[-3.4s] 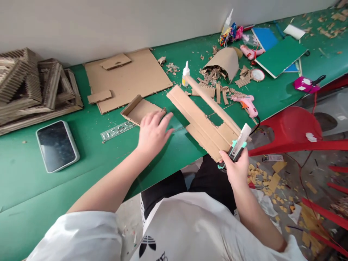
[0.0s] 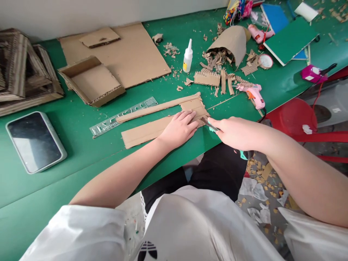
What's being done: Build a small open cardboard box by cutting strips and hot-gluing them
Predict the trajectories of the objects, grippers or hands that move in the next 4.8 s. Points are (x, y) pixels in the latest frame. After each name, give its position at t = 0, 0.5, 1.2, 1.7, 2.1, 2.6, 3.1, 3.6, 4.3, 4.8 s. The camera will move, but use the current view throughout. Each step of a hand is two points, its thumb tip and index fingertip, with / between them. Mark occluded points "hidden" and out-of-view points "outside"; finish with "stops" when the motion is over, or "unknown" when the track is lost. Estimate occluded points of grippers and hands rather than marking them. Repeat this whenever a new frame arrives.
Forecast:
black and teal utility knife: (215, 130) (217, 133) (215, 136) (214, 136) (234, 136) (217, 131) (215, 131) (213, 132) (216, 135) (215, 136)
right hand: (217, 130)/(208, 119) (222, 135)/(211, 121) (221, 142)/(212, 124) (221, 139)/(210, 123) (221, 129)/(214, 130) (222, 130)/(210, 119) (221, 132)/(210, 119) (220, 134)/(209, 119) (224, 137)/(212, 122) (222, 137)/(210, 122)

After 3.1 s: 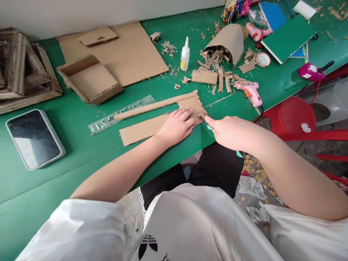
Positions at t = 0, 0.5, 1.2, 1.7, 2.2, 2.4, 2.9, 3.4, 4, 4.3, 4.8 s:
long slotted cardboard piece: (162, 121) (162, 121) (162, 121) (162, 121) (162, 120) (162, 121) (163, 120) (164, 114) (160, 110) (169, 95) (158, 125)
black and teal utility knife: (211, 128) (209, 129) (212, 132) (211, 133) (211, 134) (209, 134) (209, 134) (233, 135) (235, 133) (243, 134) (236, 134)
left hand: (194, 126)/(196, 121) (194, 126)/(196, 120) (194, 126)/(197, 121) (194, 126)/(196, 120) (194, 126)/(196, 120) (194, 125)/(196, 120) (194, 128)/(195, 120) (192, 126)/(198, 119) (180, 121)/(185, 109) (169, 84)/(173, 82) (182, 106)/(178, 102)
right hand: (217, 129)/(207, 117) (216, 131)/(206, 117) (220, 134)/(208, 120) (218, 134)/(207, 120) (219, 142)/(210, 123) (219, 143)/(209, 124) (218, 148)/(209, 129) (233, 139)/(230, 119) (236, 137)/(236, 118) (244, 136)/(246, 117) (237, 137)/(235, 123)

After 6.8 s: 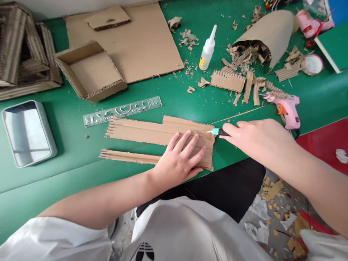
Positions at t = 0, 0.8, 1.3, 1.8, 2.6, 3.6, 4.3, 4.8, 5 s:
long slotted cardboard piece: (162, 139) (162, 139) (162, 139) (160, 139) (158, 135) stops
black and teal utility knife: (223, 133) (224, 133) (227, 134) (262, 119) (256, 132) (219, 143) (216, 143) (220, 145) (218, 146)
right hand: (225, 135)/(233, 134) (230, 135)/(235, 135) (232, 136)/(237, 135) (259, 123)/(273, 79) (227, 115)/(228, 100) (203, 131)/(201, 120) stops

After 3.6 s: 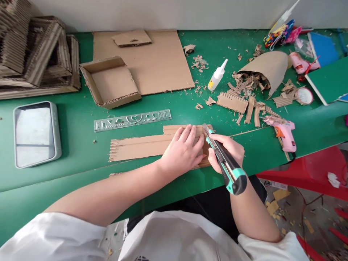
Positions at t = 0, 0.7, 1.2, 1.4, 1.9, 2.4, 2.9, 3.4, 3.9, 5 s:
black and teal utility knife: (225, 161) (222, 161) (226, 163) (224, 164) (226, 163) (227, 163) (229, 163) (227, 159) (232, 159) (233, 161)

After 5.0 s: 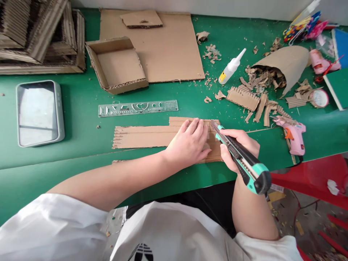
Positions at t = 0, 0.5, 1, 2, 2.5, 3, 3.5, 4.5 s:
black and teal utility knife: (241, 158) (238, 157) (236, 159) (241, 159) (242, 161) (252, 164) (239, 159) (238, 158)

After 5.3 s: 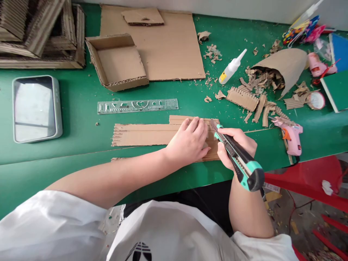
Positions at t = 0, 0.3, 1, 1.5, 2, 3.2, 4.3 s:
long slotted cardboard piece: (167, 135) (167, 135) (167, 135) (168, 135) (167, 135) (167, 137) (162, 141)
black and teal utility knife: (238, 156) (233, 158) (236, 153) (236, 154) (236, 155) (318, 105) (221, 96)
left hand: (208, 146)/(206, 125) (209, 146)/(206, 124) (208, 145)/(206, 124) (208, 145)/(207, 124) (208, 146)/(206, 124) (208, 148)/(207, 127) (200, 157)/(204, 142)
right hand: (219, 143)/(218, 132) (217, 144)/(215, 135) (218, 140)/(217, 129) (217, 140)/(218, 130) (217, 141)/(217, 130) (265, 96)/(262, 107) (210, 90)/(211, 99)

